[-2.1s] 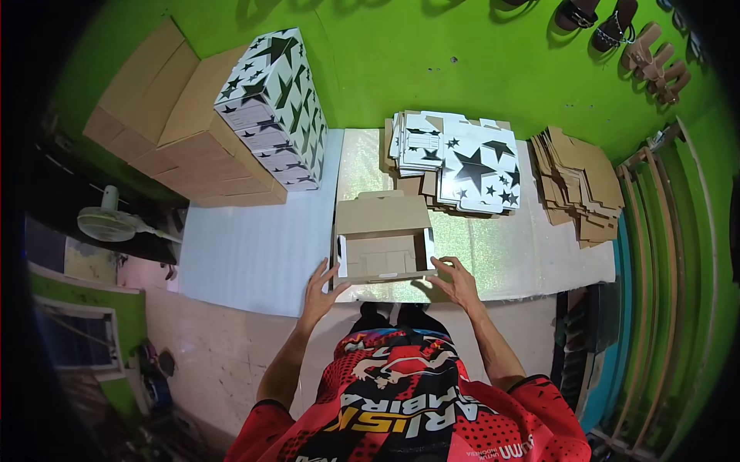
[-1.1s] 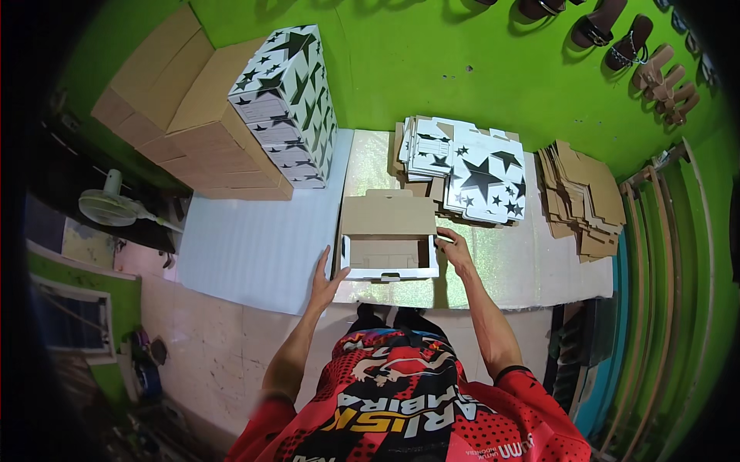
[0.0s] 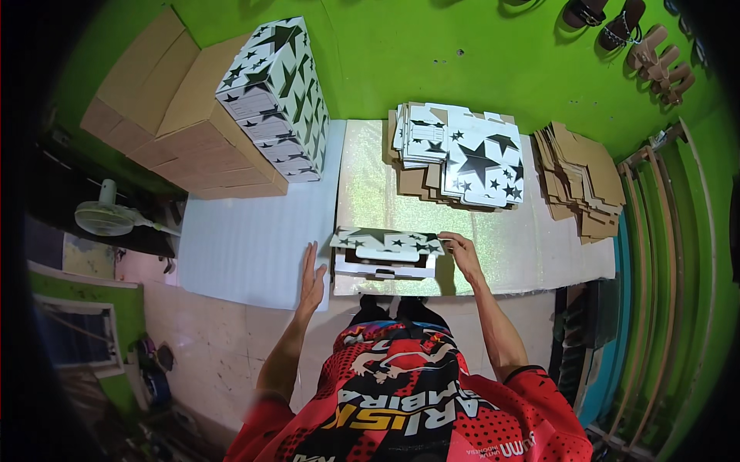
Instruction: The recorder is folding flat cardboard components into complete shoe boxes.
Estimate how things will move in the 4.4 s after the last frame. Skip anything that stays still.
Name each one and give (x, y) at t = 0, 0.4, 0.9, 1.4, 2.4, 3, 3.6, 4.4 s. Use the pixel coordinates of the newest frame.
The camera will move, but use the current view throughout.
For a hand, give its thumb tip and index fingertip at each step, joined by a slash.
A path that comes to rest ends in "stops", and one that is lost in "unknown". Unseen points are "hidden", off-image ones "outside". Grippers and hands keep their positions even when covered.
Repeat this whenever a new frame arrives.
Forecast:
white shoe box with black stars: (385, 252) (385, 255) (387, 253) (387, 250) (390, 243) (392, 243) (385, 234) (336, 71)
left hand: (328, 268)/(319, 243) (361, 289)/(360, 257) (366, 275)/(367, 250) (366, 275)/(371, 252) (385, 249)/(384, 236) (381, 248)/(387, 243) (397, 291)/(388, 256) (321, 160)/(331, 125)
right hand: (449, 243)/(437, 237) (406, 289)/(410, 257) (406, 278)/(407, 253) (411, 276)/(404, 256) (399, 249)/(399, 240) (406, 263)/(412, 236) (415, 283)/(399, 262) (372, 154)/(359, 127)

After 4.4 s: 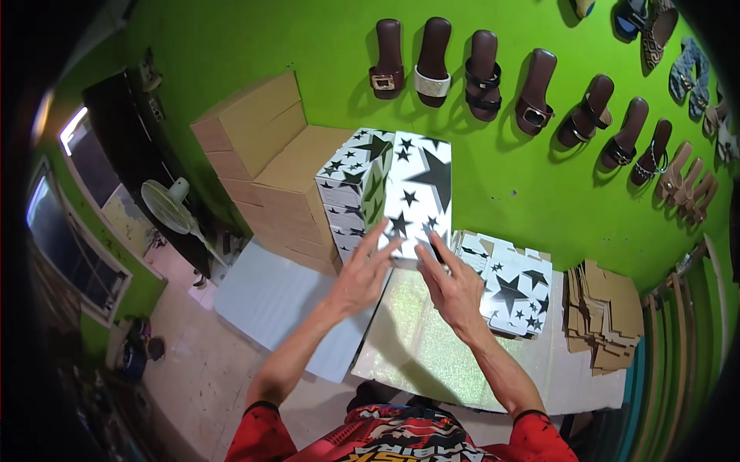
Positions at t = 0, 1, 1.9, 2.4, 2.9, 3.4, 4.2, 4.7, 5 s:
white shoe box with black stars: (413, 196) (362, 136) (353, 137) stops
white shoe box with black stars: (506, 286) (506, 286) (506, 286) (506, 282) (503, 290) (452, 336) (417, 366) (415, 351) (436, 303)
left hand: (385, 263)/(400, 240) (330, 169)/(335, 144) (381, 281)/(385, 247) (442, 322)/(452, 295) (444, 327)/(449, 299) (395, 331)/(398, 307) (382, 355)/(377, 330) (376, 302)/(371, 301) (385, 284)/(384, 274)
right hand: (423, 269)/(420, 247) (362, 166)/(356, 150) (414, 269)/(431, 251) (484, 339)/(494, 307) (484, 335)/(485, 316) (429, 380)/(432, 363) (429, 372)/(438, 334) (437, 340)/(433, 328) (436, 337)/(429, 328)

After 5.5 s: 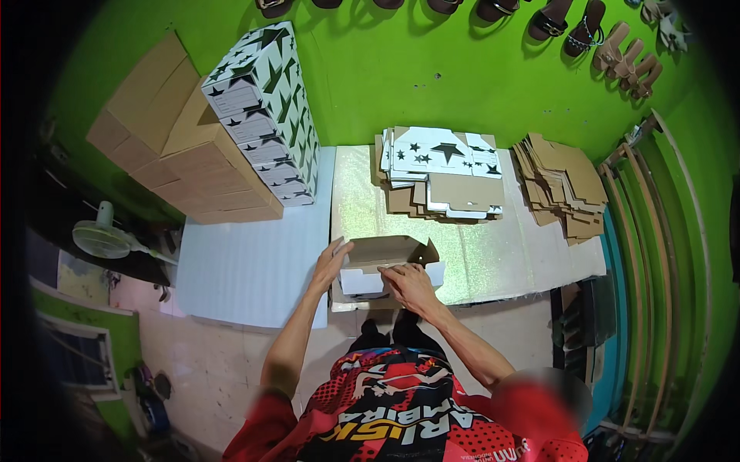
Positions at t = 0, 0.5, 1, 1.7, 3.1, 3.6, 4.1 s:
white shoe box with black stars: (387, 266) (387, 274) (393, 280) (394, 271) (407, 263) stops
left hand: (350, 245)/(342, 239) (327, 253)/(330, 257) (331, 255)/(318, 242) (382, 246)/(371, 236) (392, 310)/(384, 260) (386, 276)/(364, 247) (355, 262)/(344, 243)
right hand: (389, 282)/(381, 269) (396, 307)/(385, 292) (390, 311)/(389, 277) (398, 274)/(407, 240) (420, 305)/(426, 289) (416, 275)/(439, 240) (426, 274)/(444, 243)

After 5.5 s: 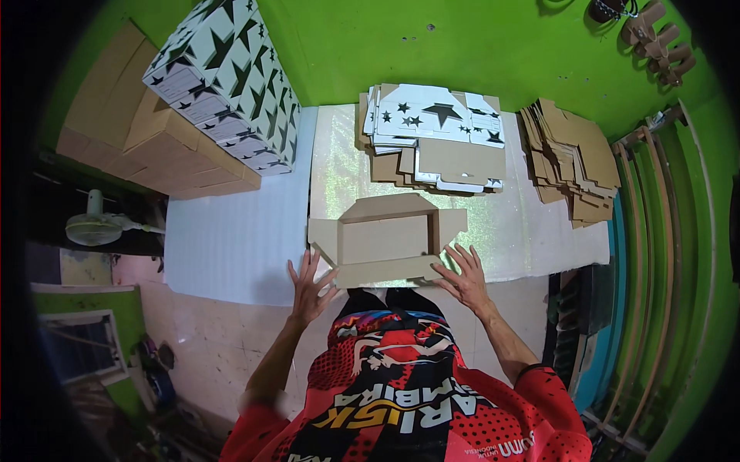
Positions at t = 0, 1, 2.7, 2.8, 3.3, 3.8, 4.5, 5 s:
white shoe box with black stars: (387, 239) (386, 233) stops
left hand: (336, 289)/(336, 267) (391, 265)/(389, 238) (342, 232)/(314, 219) (334, 231)/(310, 219) (365, 247)/(363, 221) (371, 257)/(359, 218) (369, 255)/(360, 203) (367, 261)/(367, 222)
right hand: (439, 281)/(435, 264) (451, 242)/(471, 236) (387, 255)/(395, 221) (385, 255)/(392, 221) (383, 256)/(388, 225) (383, 259)/(388, 225) (419, 223)/(422, 211) (412, 228)/(417, 216)

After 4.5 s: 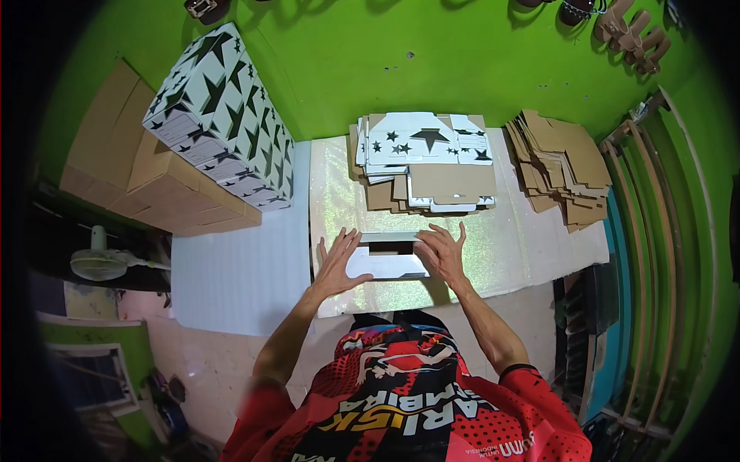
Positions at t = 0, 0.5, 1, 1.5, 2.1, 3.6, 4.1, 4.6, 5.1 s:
white shoe box with black stars: (387, 256) (387, 256) (387, 255) (387, 255) (390, 253) (380, 258) (374, 257) (377, 263) (374, 266)
left hand: (371, 282)/(358, 233) (370, 288)/(366, 250) (385, 283)/(385, 255) (392, 283)/(391, 255) (393, 282)/(388, 259) (347, 240)/(342, 245) (324, 275)/(313, 257) (321, 293)/(319, 277) (325, 275)/(325, 274)
right hand: (416, 247)/(418, 235) (410, 252)/(414, 240) (398, 249)/(408, 229) (395, 248)/(401, 231) (384, 247)/(393, 229) (421, 235)/(439, 234) (432, 257)/(433, 248) (421, 286)/(426, 257) (382, 290)/(380, 259)

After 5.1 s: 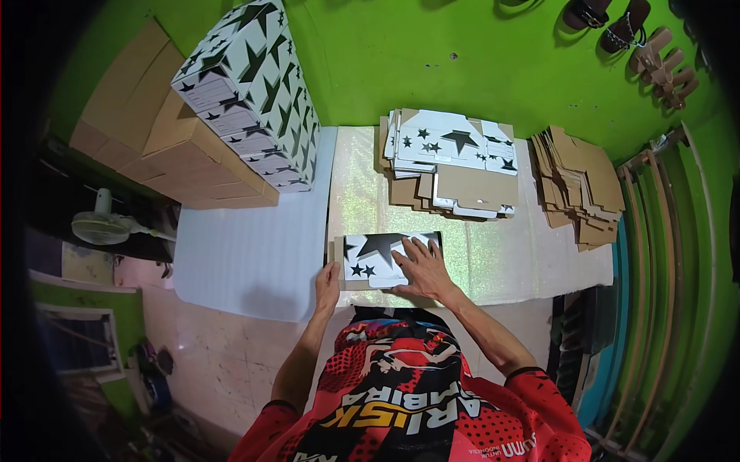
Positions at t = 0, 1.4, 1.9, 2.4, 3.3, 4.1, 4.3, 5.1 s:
white shoe box with black stars: (387, 261) (396, 248) (397, 251) (395, 249) (396, 248) (394, 246) (398, 244) (397, 259)
left hand: (336, 264)/(335, 263) (354, 265)/(354, 245) (355, 290)/(344, 252) (359, 285)/(349, 253) (355, 271)/(342, 249) (347, 242)/(336, 222) (348, 228)/(347, 208) (342, 257)/(348, 242)
right hand: (394, 286)/(395, 255) (443, 269)/(443, 252) (440, 292)/(446, 260) (439, 279)/(447, 259) (401, 296)/(399, 287) (434, 239)/(443, 223) (442, 231)/(444, 216) (446, 276)/(443, 248)

